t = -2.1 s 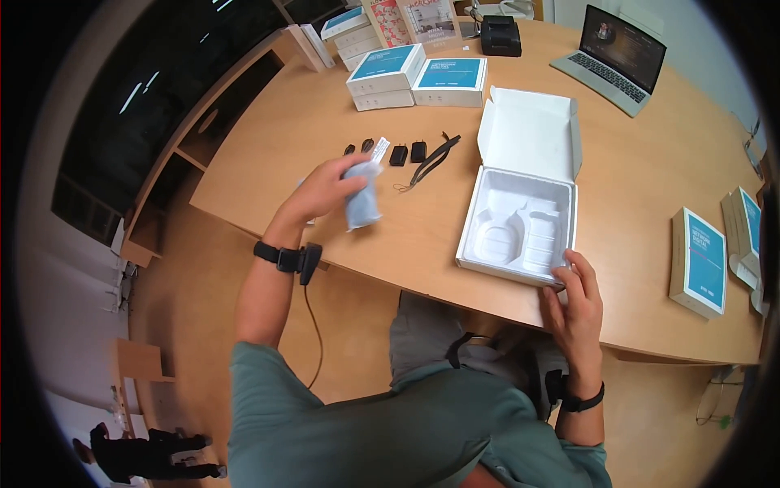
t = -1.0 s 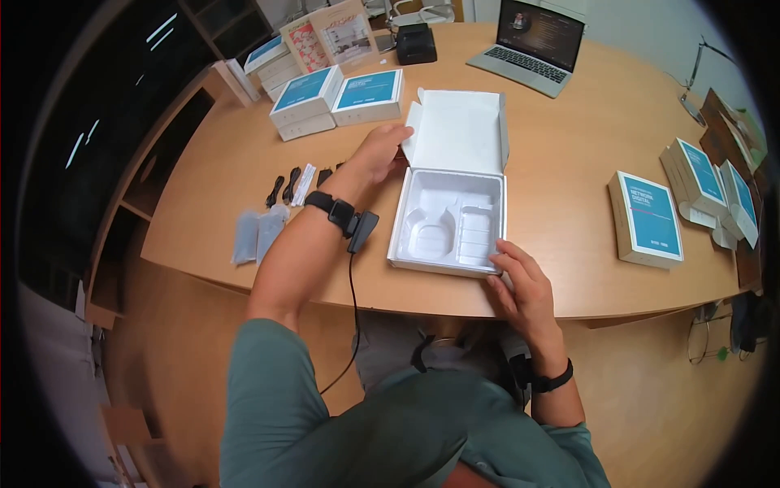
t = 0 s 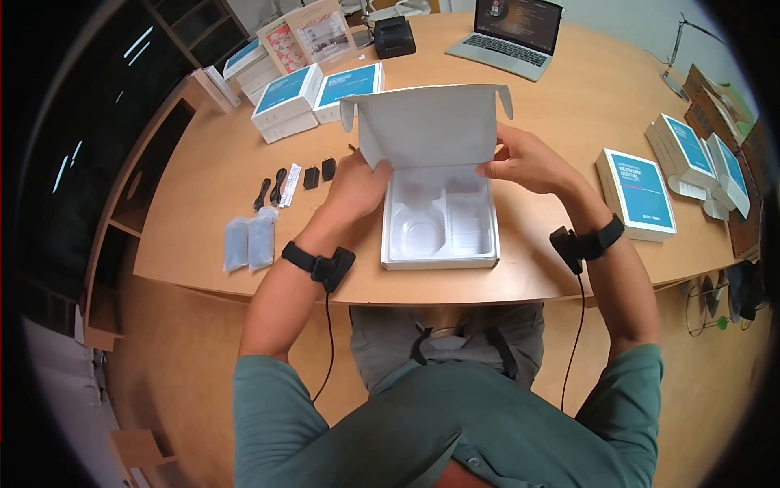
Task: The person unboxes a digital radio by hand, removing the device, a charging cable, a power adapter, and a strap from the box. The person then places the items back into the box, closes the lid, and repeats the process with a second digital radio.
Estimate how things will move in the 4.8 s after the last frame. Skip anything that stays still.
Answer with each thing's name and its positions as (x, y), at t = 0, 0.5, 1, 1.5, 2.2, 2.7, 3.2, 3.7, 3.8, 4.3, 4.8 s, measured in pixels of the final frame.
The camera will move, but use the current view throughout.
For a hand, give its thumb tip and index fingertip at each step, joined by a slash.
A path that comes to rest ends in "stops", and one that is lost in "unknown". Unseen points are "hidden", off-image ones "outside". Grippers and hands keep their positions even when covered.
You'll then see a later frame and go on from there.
left hand: (388, 162)/(383, 156) (387, 176)/(388, 167) (390, 169)/(387, 160) (397, 182)/(398, 168) (384, 271)/(391, 214) (416, 254)/(453, 236) (417, 265)/(447, 249) (406, 259)/(438, 240) (405, 259)/(437, 240) (401, 260)/(435, 241) (409, 264)/(439, 241)
right hand: (482, 165)/(468, 132) (488, 181)/(482, 157) (493, 173)/(482, 150) (494, 192)/(484, 164) (521, 241)/(509, 203) (504, 259)/(502, 222) (499, 262)/(496, 227) (481, 287)/(494, 227) (480, 286)/(494, 227) (482, 280)/(495, 227) (485, 284)/(484, 223)

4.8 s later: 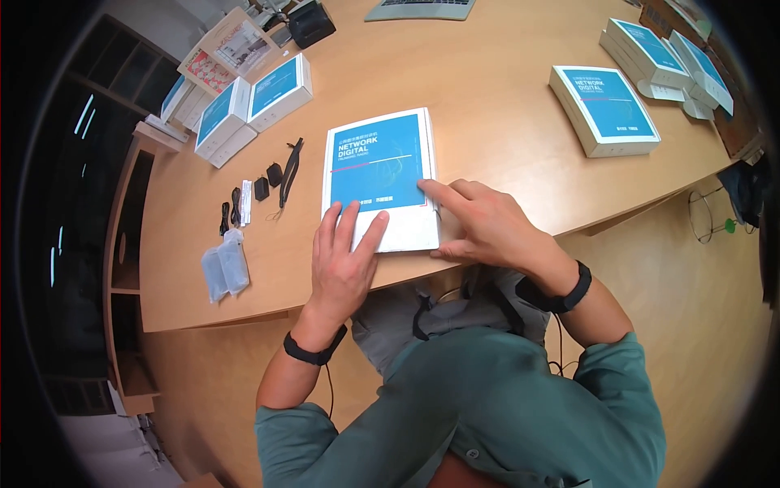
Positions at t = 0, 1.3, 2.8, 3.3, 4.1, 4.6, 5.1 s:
white and teal cardboard box: (380, 178) (410, 191) (365, 185) (368, 202) (637, 91) (622, 94) (625, 94)
left hand: (366, 247)/(384, 216) (386, 206)/(415, 184) (271, 150)/(282, 135) (321, 241)/(307, 181) (533, 198)/(521, 136) (614, 112)/(596, 106) (297, 85)/(276, 72)
right hand: (449, 248)/(427, 183) (431, 214)/(402, 140) (431, 200)/(412, 110) (450, 221)/(422, 176) (686, 112)/(671, 86) (668, 118)/(655, 114) (623, 175)/(620, 161)

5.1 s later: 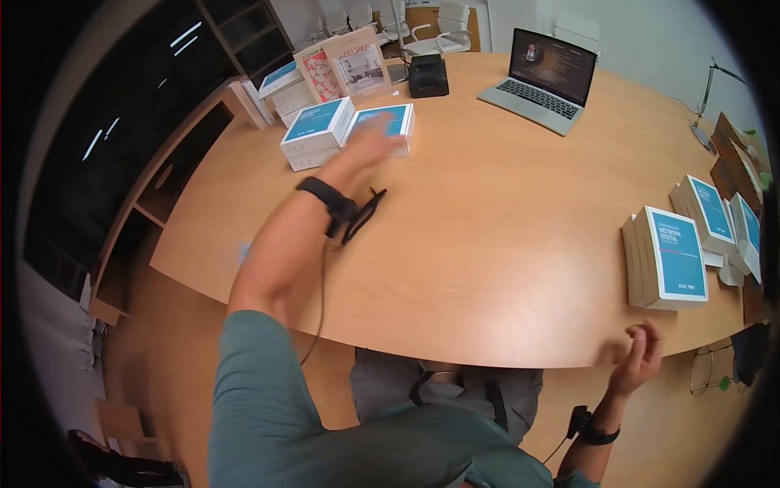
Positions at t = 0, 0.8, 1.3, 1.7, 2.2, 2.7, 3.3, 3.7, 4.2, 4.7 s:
white and teal cardboard box: (317, 126) (315, 127) (316, 124) (312, 125) (310, 124) (317, 132) (354, 120) (480, 282) (478, 296) (488, 288)
left hand: (405, 140)/(389, 117) (287, 141)/(287, 143) (292, 139)/(292, 144) (285, 145)/(284, 145) (277, 138)/(279, 136) (283, 149)/(286, 151) (306, 128)/(313, 128) (414, 278)/(421, 268) (407, 340)/(428, 305) (406, 214)/(407, 196)
right hand: (641, 333)/(644, 320) (612, 321)/(612, 315) (610, 318)/(609, 313) (608, 317)/(606, 312) (607, 319)/(606, 315) (607, 318)/(606, 314) (591, 314)/(591, 304) (514, 307)/(541, 263) (519, 307)/(530, 276) (516, 319)/(535, 278)

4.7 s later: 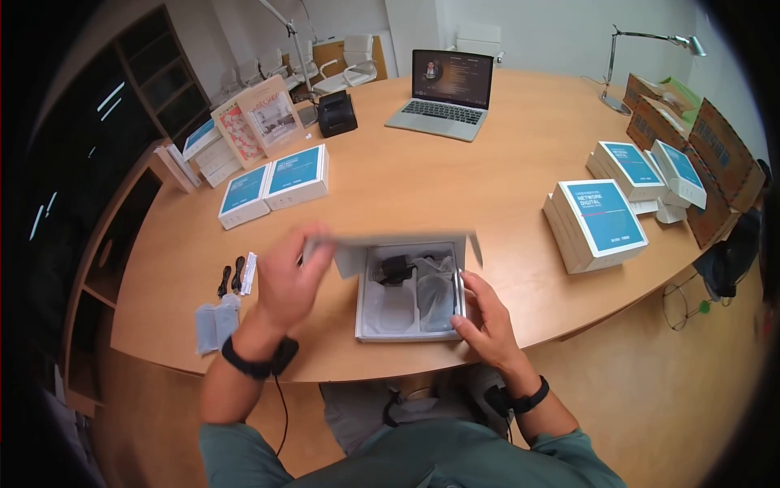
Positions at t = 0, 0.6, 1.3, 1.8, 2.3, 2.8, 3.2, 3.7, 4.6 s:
black power adapter: (394, 266) (394, 266) (392, 267) (400, 271) (389, 259) (253, 264) (261, 266) stops
coiled black charging cable: (395, 279) (395, 279) (395, 279) (395, 279) (395, 279) (395, 279) (395, 279) (409, 271) (227, 271)
left hand: (328, 247)/(326, 232) (360, 168)/(353, 161) (383, 297)/(386, 278) (391, 283)/(394, 261) (381, 268)/(386, 251) (249, 264)/(249, 258) (258, 260)/(260, 256) (394, 279)/(395, 276) (223, 270)/(219, 267)
right hand: (456, 317)/(463, 276) (450, 318)/(454, 286) (458, 308)/(456, 284) (458, 308)/(455, 283) (460, 307)/(455, 284) (460, 307)/(455, 284) (460, 308)/(456, 284) (441, 327)/(436, 297) (442, 324)/(438, 301)

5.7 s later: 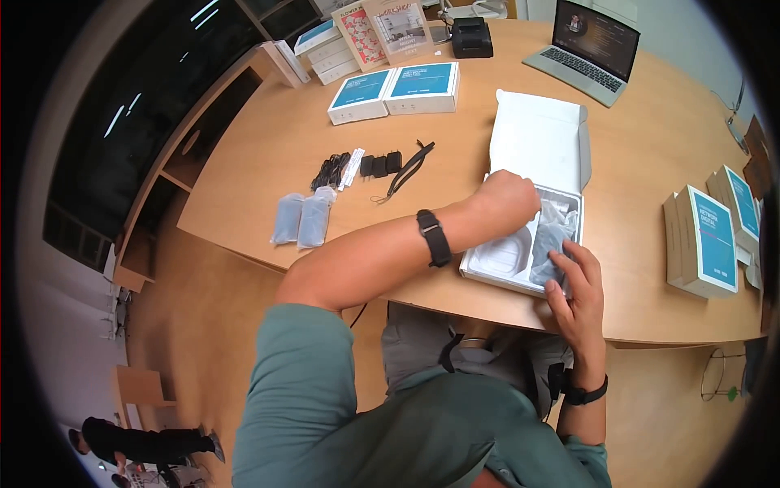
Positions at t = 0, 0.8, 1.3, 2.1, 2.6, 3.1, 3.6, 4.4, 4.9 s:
radio in plastic bag: (313, 220) (313, 220) (313, 220) (313, 220) (313, 220) (313, 220) (313, 220) (313, 211) (302, 205)
radio in plastic bag: (551, 248) (551, 248) (551, 248) (551, 248) (553, 255) (572, 256) (375, 209) (350, 210) (322, 209)
slim white packet: (540, 199) (418, 174) (356, 166) stops
black wrist strap: (515, 215) (515, 215) (484, 188) (444, 156) (429, 161) stops
left hand: (516, 210)/(515, 209) (390, 160)/(384, 160) (507, 220)/(507, 219) (417, 160)/(412, 155) (560, 242)/(542, 228) (562, 284)/(583, 228) (384, 208)/(386, 174) (351, 237)/(337, 202) (320, 233)/(309, 202)
right hand: (551, 284)/(555, 257) (549, 284)/(555, 256) (549, 283)/(554, 257) (550, 283)/(558, 254) (535, 290)/(556, 256) (537, 290)/(574, 249) (535, 290)/(570, 248) (535, 289)/(560, 261) (538, 289)/(564, 260)

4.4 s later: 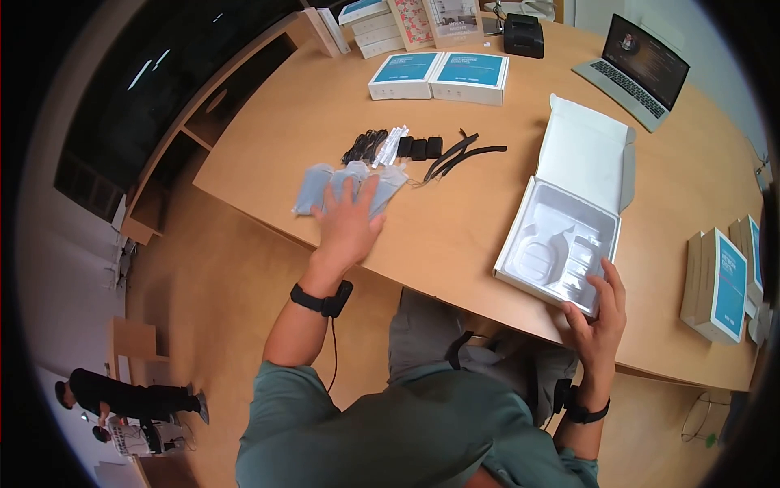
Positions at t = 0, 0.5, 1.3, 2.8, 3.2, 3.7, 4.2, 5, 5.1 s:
white and teal cardboard box: (559, 244) (565, 245) (567, 242) (566, 252) (565, 249) (567, 245) (575, 253) (571, 261) (571, 259)
radio in plastic bag: (345, 185) (331, 177) (321, 185) stops
radio in plastic bag: (384, 190) (351, 185) (338, 194) stops
left hand: (381, 218)/(371, 180) (347, 210)/(340, 175) (556, 141)/(556, 137) (526, 200)/(523, 192) (529, 199)/(528, 184) (534, 191)/(538, 158) (528, 227)/(545, 193) (500, 297)/(529, 251) (503, 290)/(529, 248)
right hand: (563, 302)/(591, 278) (566, 303)/(595, 278) (564, 306)/(592, 297) (603, 290)/(614, 271) (603, 276)/(616, 246) (606, 271)/(622, 231) (618, 260)/(637, 220) (596, 336)/(610, 298) (590, 338)/(611, 302)

